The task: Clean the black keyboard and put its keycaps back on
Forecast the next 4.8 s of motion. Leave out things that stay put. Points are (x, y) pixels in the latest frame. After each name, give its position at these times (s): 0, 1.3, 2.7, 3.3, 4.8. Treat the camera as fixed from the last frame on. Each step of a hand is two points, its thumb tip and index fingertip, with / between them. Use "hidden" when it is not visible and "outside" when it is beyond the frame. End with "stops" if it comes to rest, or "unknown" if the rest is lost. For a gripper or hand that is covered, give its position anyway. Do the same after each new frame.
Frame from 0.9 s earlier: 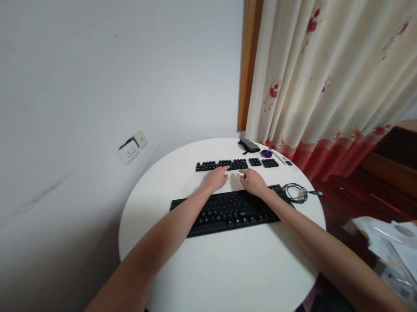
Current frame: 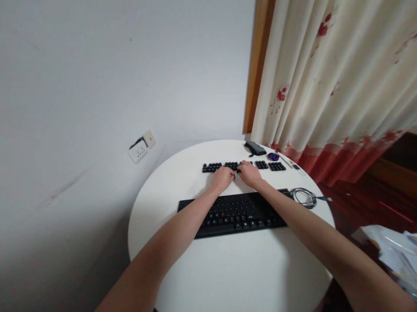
small black keycap: (233, 172) (240, 172) (231, 217) (231, 217) hidden
small black keycap: (238, 171) (248, 182) (235, 216) (235, 216) hidden
left hand: (233, 176)/(235, 177) (240, 173)/(240, 173) (231, 217)/(232, 220) (230, 220)/(228, 223) (235, 174)/(238, 174)
right hand: (240, 173)/(239, 173) (247, 182)/(245, 180) (236, 215)/(234, 217) (238, 217)/(239, 222) (248, 198)/(240, 200)

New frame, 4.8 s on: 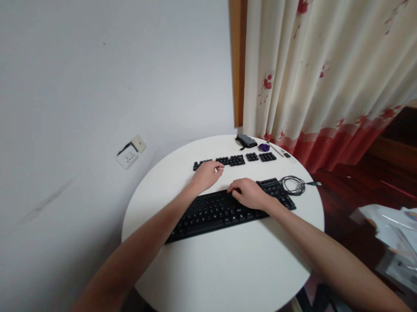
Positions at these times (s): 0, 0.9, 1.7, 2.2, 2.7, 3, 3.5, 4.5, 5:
small black keycap: hidden (231, 167) (228, 172) (229, 206) (230, 207) (230, 209) (229, 210) hidden hidden
small black keycap: hidden (235, 163) (235, 170) (233, 203) (233, 206) (233, 207) (233, 208) hidden hidden
left hand: (221, 170)/(225, 169) (230, 169)/(232, 168) (227, 176)/(229, 174) (229, 208)/(229, 206) (231, 209)/(231, 211) (230, 210)/(232, 211) (229, 211)/(230, 215) (234, 212)/(236, 209) (232, 210)/(235, 209)
right hand: (235, 192)/(227, 194) (239, 166)/(234, 164) (237, 171)/(235, 172) (235, 205)/(233, 204) (235, 207)/(233, 207) (237, 207)/(232, 211) (243, 207)/(235, 212) (245, 164)/(240, 163) (242, 168)/(242, 168)

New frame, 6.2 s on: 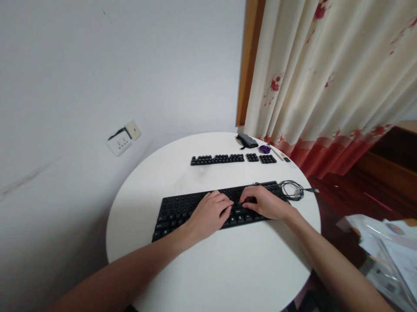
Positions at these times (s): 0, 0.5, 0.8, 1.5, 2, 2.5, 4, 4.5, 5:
left hand: (231, 207)/(236, 206) (232, 208)/(237, 206) (234, 211)/(240, 205) (235, 212)/(242, 205) (235, 213)/(243, 206) (235, 213)/(243, 205) (233, 213)/(244, 206) (232, 215)/(243, 207) (237, 216)/(242, 208)
right hand: (243, 205)/(241, 205) (243, 206)/(239, 207) (243, 206)/(240, 208) (243, 202)/(240, 204) (243, 204)/(241, 206) (243, 202)/(242, 205) (244, 199)/(257, 209) (244, 199)/(259, 207) (242, 199)/(256, 208)

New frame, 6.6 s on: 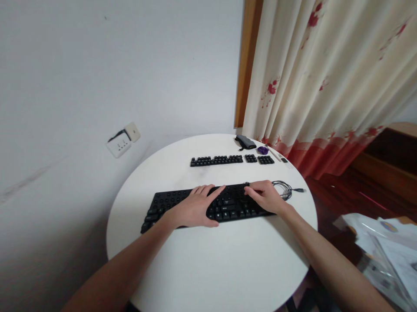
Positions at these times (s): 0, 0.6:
left hand: (217, 224)/(225, 186) (229, 218)/(236, 200)
right hand: (245, 188)/(248, 199) (251, 180)/(253, 192)

